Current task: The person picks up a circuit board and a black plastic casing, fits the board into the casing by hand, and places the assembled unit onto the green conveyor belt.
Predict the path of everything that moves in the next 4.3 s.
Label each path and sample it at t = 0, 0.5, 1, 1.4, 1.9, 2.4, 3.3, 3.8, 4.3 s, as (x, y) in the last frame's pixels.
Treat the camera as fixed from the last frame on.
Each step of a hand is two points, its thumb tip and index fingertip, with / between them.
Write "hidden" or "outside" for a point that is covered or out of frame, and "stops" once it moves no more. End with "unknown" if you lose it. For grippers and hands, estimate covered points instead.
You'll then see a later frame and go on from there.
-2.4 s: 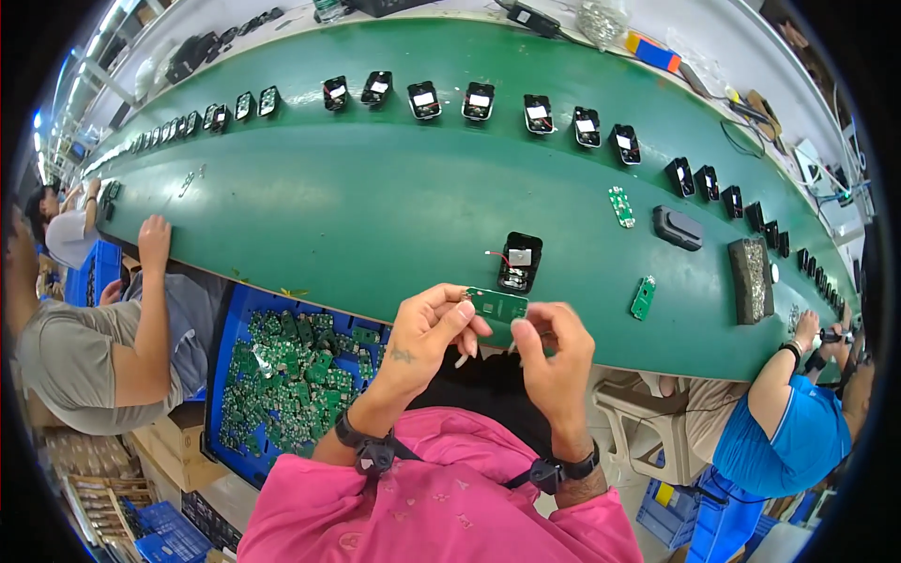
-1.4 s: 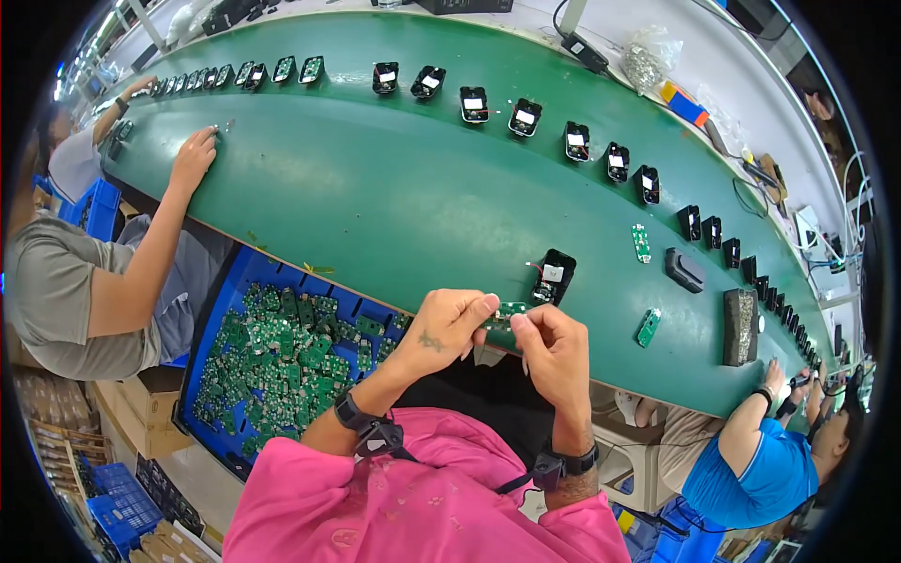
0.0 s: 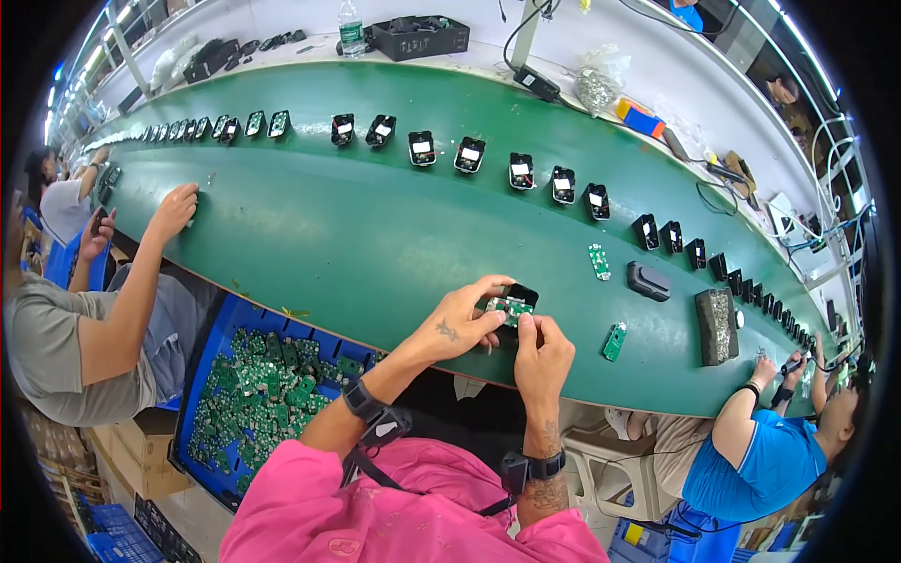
green circuit board: (510, 310) (507, 322) (502, 350) (516, 335) (526, 344) (523, 347) (516, 352) (504, 349) (498, 363)
black plastic casing: (517, 310) (511, 321) (522, 334) (523, 320) (540, 325) (538, 337) (520, 335) (512, 340) (514, 354)
left hand: (500, 317)/(510, 283) (495, 326)/(506, 286) (501, 356)/(527, 297) (504, 347)/(510, 293) (509, 352)/(531, 296) (503, 363)/(545, 315) (494, 362)/(496, 298) (487, 357)/(496, 303) (508, 378)/(512, 324)
right hand: (526, 316)/(524, 326) (553, 397)/(567, 359) (511, 353)/(513, 341) (525, 351)/(529, 350) (531, 358)/(534, 358) (528, 367)/(526, 362) (511, 369)/(510, 366) (512, 362)/(514, 366) (513, 376)/(519, 380)

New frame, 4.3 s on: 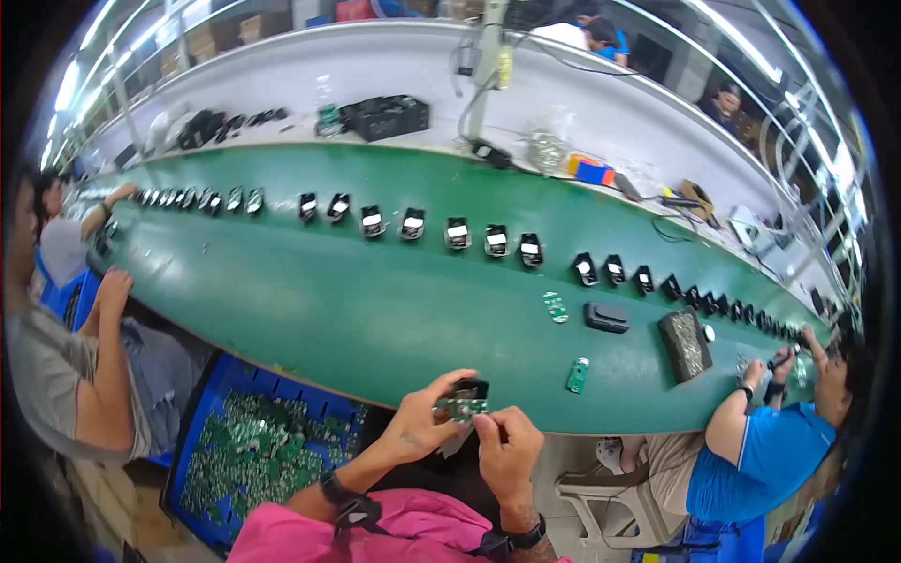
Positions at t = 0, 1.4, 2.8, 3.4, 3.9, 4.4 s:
green circuit board: (463, 408) (495, 413) (497, 386) (423, 322) (293, 226) (286, 196)
black plastic casing: (469, 394) (500, 391) (498, 386) (429, 322) (293, 227) (286, 200)
left hand: (473, 421)/(473, 374) (470, 414)/(490, 363) (478, 395)/(483, 368) (421, 321)/(436, 322) (289, 225)/(291, 215) (281, 202)/(275, 184)
right hand: (477, 418)/(484, 422) (503, 412)/(500, 423) (500, 394)/(505, 367) (460, 349)/(455, 336) (442, 379)/(449, 370) (442, 388)/(450, 381)

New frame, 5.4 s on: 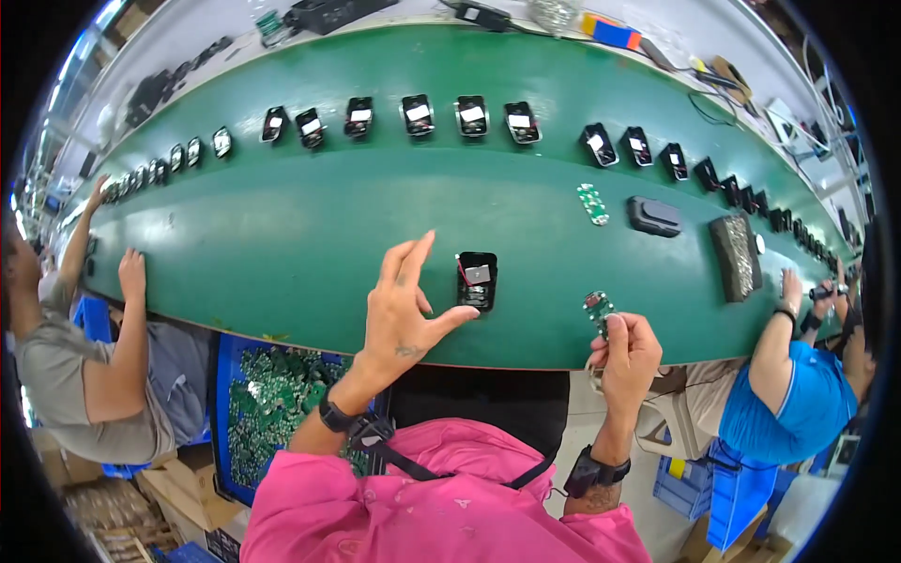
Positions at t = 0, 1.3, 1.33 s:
green circuit board: (601, 314) (479, 288) (478, 288)
left hand: (472, 309)/(441, 237) (463, 300)/(457, 261) (461, 298)/(451, 251)
right hand: (615, 313)/(607, 316) (502, 286)/(515, 268) (501, 285)/(515, 267)

